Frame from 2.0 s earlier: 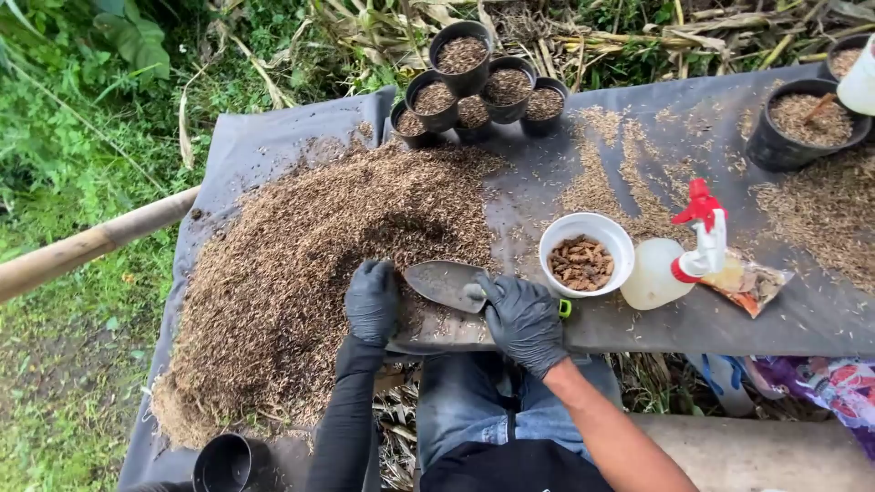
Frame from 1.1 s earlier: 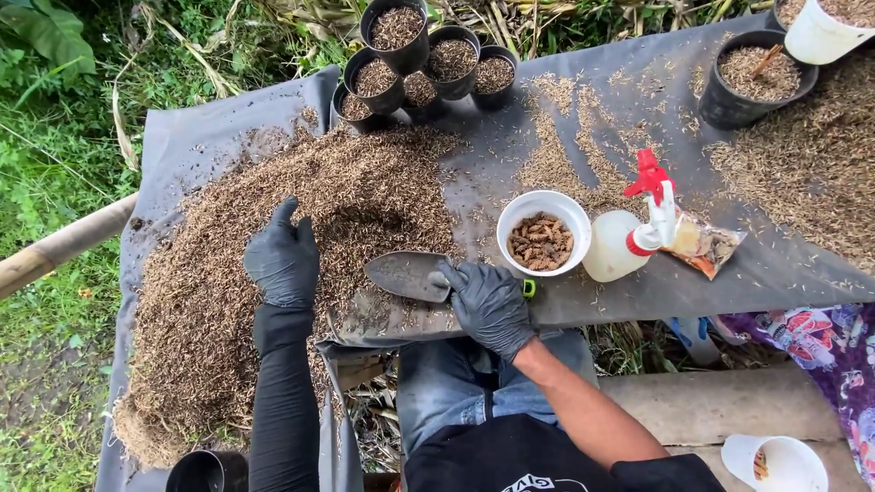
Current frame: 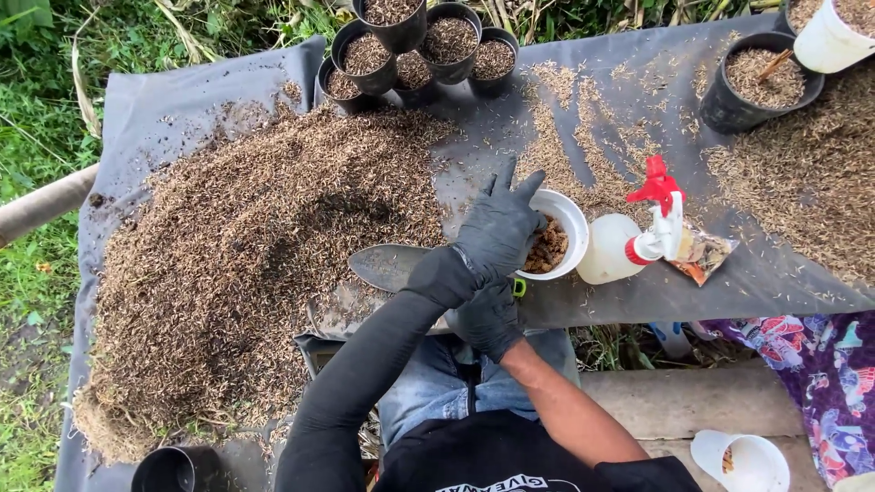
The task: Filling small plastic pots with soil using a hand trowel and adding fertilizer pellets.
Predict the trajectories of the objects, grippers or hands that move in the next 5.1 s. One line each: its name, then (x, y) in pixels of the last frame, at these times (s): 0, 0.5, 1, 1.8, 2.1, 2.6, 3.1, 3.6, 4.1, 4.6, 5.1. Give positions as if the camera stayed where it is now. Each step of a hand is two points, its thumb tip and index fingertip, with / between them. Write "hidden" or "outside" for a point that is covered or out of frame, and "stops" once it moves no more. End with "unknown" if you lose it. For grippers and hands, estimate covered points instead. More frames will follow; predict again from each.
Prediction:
hand trowel with green and grey handle: (405, 271) (403, 271) (399, 272) (393, 271) (398, 272) (431, 287) (415, 293) (423, 289) (427, 286) stops
small black plastic pot: (175, 471) (175, 471) (175, 471) (175, 471) (175, 471) (175, 471) (175, 471) (174, 477) (316, 332) (320, 292) (322, 291)
left hand: (535, 236)/(543, 225) (534, 231)/(535, 226) (533, 243)/(540, 234) (532, 237)/(538, 232) (533, 233)/(539, 229) (358, 306)/(352, 290) (210, 466)/(167, 471) (218, 475)/(206, 467) (339, 354)/(332, 352) (342, 316)/(339, 310) (362, 298)/(270, 280)
right hand: (463, 296)/(484, 268) (487, 299)/(512, 275) (509, 298)/(534, 278) (540, 295)/(565, 279) (544, 286)/(565, 268) (450, 300)/(435, 268) (435, 306)/(419, 274) (447, 301)/(425, 272) (449, 302)/(428, 270) (449, 298)/(427, 265) (452, 297)/(430, 263)

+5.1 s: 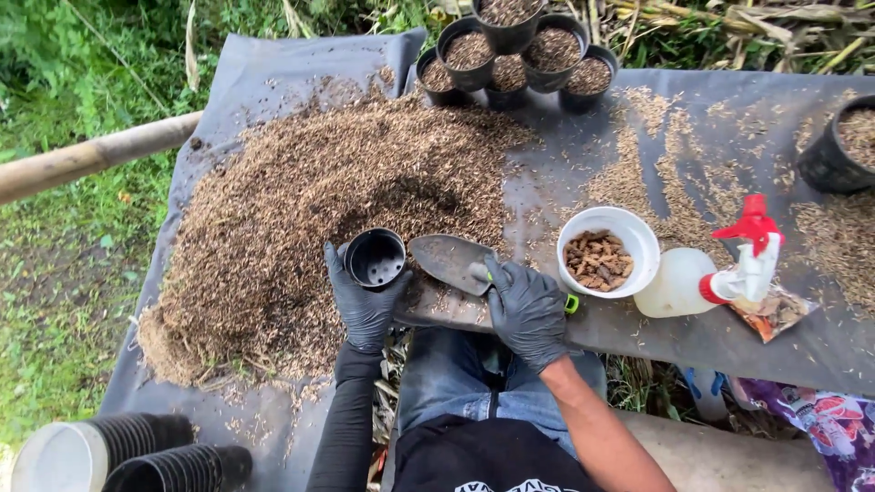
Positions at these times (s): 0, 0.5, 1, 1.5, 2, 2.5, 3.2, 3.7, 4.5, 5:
hand trowel with green and grey handle: (479, 272) (479, 270) (479, 274) (476, 276) (477, 277) (487, 278) (428, 294) (470, 277) (454, 273) (463, 271)
small black plastic pot: (376, 260) (376, 261) (375, 263) (372, 266) (372, 267) (368, 268) (335, 277) (356, 271) (384, 273) (387, 273)
left hand: (410, 275)/(333, 240) (408, 271)/(345, 253) (406, 271)/(341, 253) (404, 272)/(346, 255) (402, 273)/(341, 257) (401, 273)/(327, 264) (351, 278)/(274, 271) (389, 283)/(312, 254) (412, 294)/(347, 247) (414, 294)/(351, 245)
right hand: (497, 292)/(484, 254) (497, 293)/(485, 256) (496, 293)/(484, 257) (493, 292)/(485, 255) (494, 294)/(487, 255) (527, 317)/(522, 279) (469, 320)/(459, 296) (498, 313)/(502, 292) (446, 281)/(454, 261) (456, 272)/(468, 252)

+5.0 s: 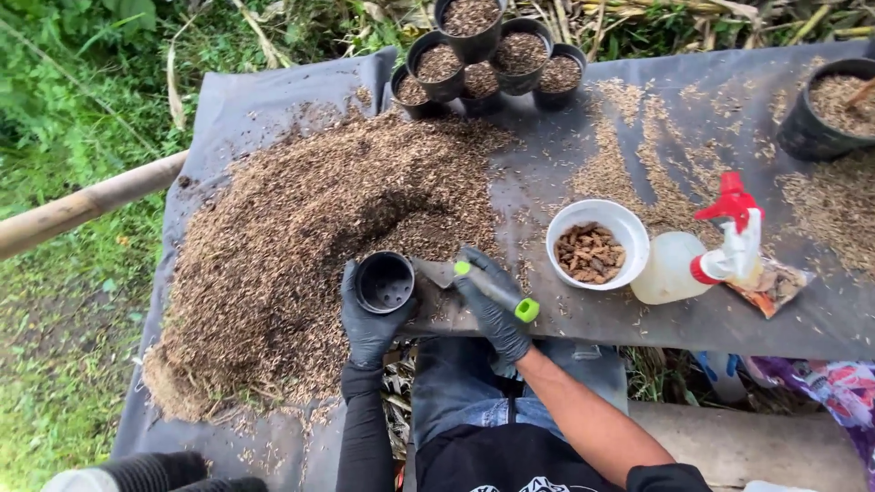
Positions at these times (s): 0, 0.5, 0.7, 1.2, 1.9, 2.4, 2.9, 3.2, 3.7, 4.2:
hand trowel with green and grey handle: (458, 272) (476, 277) (452, 282) (418, 283) (480, 284) (448, 262) (455, 281) (450, 286) (447, 296) (457, 264)
left hand: (414, 301)/(346, 259) (414, 300)/(347, 259) (410, 302)/(348, 260) (410, 300)/(346, 259) (402, 290)/(331, 270) (403, 300)/(330, 274) (423, 303)/(355, 265) (422, 299)/(355, 265) (418, 301)/(355, 267) (404, 306)/(356, 281)
right hand: (451, 274)/(462, 252) (477, 281)/(486, 265) (442, 287)/(454, 272) (413, 286)/(418, 277) (469, 286)/(472, 281) (446, 258)/(455, 244) (448, 287)/(464, 268) (442, 289)/(456, 273) (449, 306)/(448, 284) (456, 267)/(467, 251)

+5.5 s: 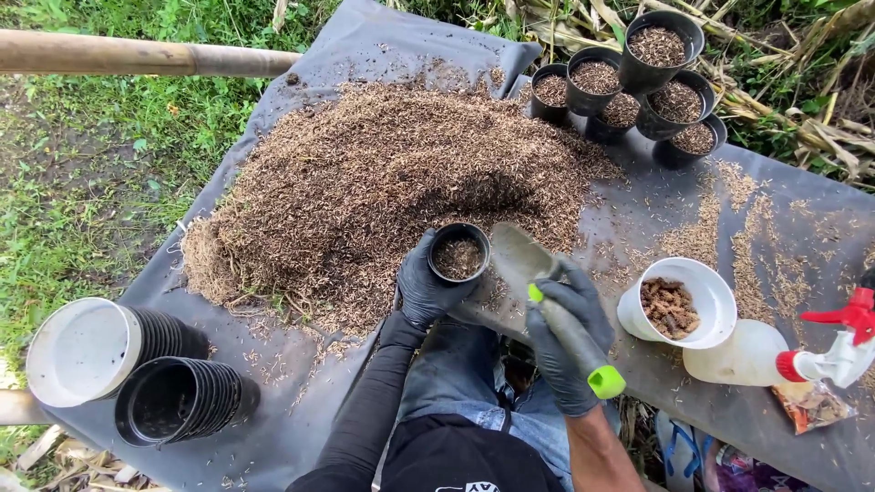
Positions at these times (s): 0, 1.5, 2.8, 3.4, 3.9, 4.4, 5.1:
hand trowel with green and grey handle: (537, 292) (560, 294) stops
right hand: (525, 298)/(539, 289) (569, 324)/(574, 290) (666, 320)/(675, 311) (678, 309)/(675, 292) (672, 307)/(673, 297) (687, 307)/(677, 291) (672, 301)/(673, 288)

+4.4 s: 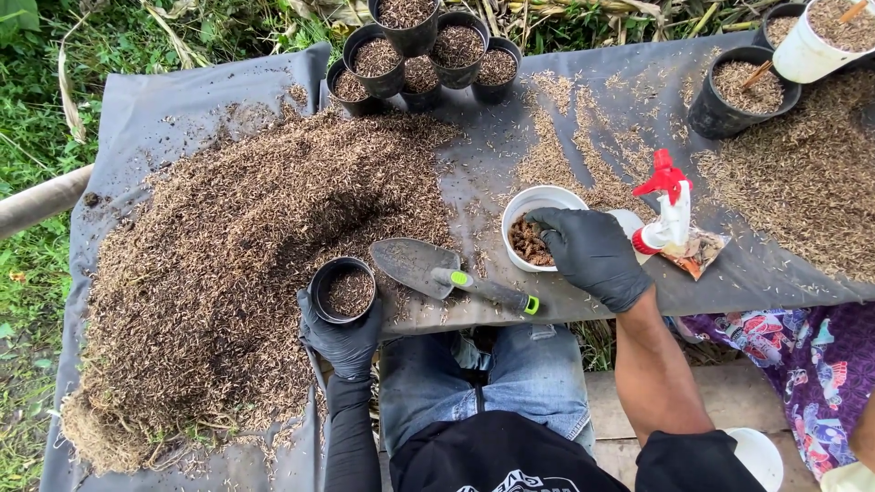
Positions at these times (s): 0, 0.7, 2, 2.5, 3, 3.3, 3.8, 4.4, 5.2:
small brown fertilizer pellet: hidden hidden hidden hidden (534, 212) (503, 224) hidden hidden hidden
right hand: (549, 232)/(536, 220) (538, 230)/(535, 218) (549, 228)/(555, 229) (545, 232)/(550, 231) (542, 205)/(523, 198) (515, 223)/(504, 205) (348, 295)/(338, 296) (343, 281)/(344, 286) (346, 284)/(350, 288)

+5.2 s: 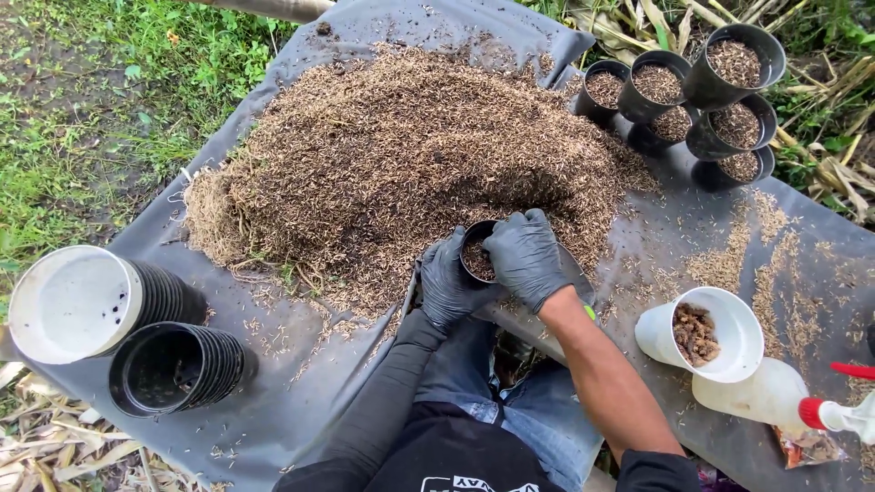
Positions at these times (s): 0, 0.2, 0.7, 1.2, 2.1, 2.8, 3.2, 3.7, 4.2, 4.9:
hand trowel with green and grey handle: (584, 301) (584, 301) (584, 301) (584, 301) (584, 301) (584, 301) (584, 301) (584, 301) (581, 311) (577, 281)
right hand: (496, 252)/(494, 257) (496, 253)/(495, 257) (494, 251)/(499, 254) (491, 257)/(497, 256) (494, 255)/(500, 255) (494, 258)/(498, 258) (495, 254)/(500, 257) (560, 272)/(554, 260) (589, 342)/(604, 311) (582, 320)/(586, 282)

